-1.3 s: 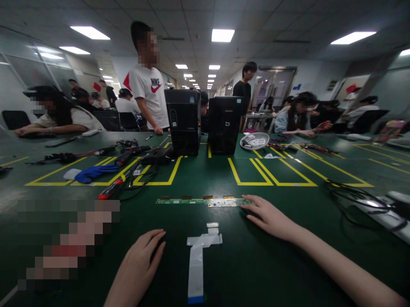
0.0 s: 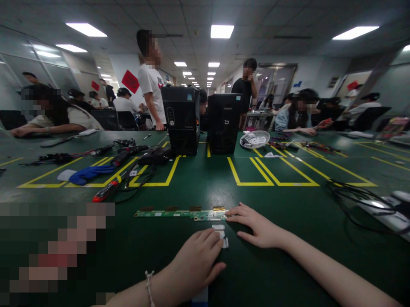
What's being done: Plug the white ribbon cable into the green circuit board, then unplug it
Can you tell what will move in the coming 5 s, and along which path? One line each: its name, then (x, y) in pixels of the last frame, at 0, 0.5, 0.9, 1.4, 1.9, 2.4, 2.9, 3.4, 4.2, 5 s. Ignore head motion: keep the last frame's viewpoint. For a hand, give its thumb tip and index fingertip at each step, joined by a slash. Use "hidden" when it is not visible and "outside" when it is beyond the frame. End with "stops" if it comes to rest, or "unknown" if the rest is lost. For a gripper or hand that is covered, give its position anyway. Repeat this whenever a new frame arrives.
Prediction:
white ribbon cable: (224, 243) (226, 244) (225, 247) (226, 247) (226, 247) (226, 246) (226, 246) (226, 246) (226, 246) (202, 272)
left hand: (225, 266)/(227, 242) (225, 274)/(227, 242) (228, 285)/(227, 246) (227, 283)/(227, 242) (228, 282)/(226, 241) (229, 283)/(225, 242) (229, 282)/(224, 242) (230, 281)/(225, 241) (228, 281)/(225, 238) (212, 243)/(219, 226)
right hand: (240, 236)/(227, 221) (237, 238)/(225, 221) (241, 244)/(228, 225) stops

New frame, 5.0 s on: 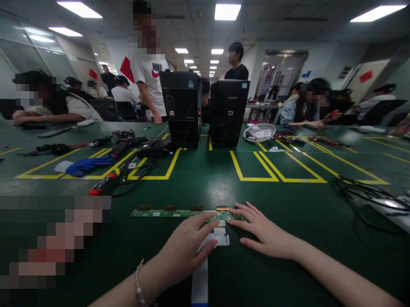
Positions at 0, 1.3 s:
white ribbon cable: (202, 269) (202, 252)
left hand: (213, 241)/(221, 223) (166, 247)/(170, 231)
right hand: (241, 243)/(227, 222) (242, 234)/(229, 221)

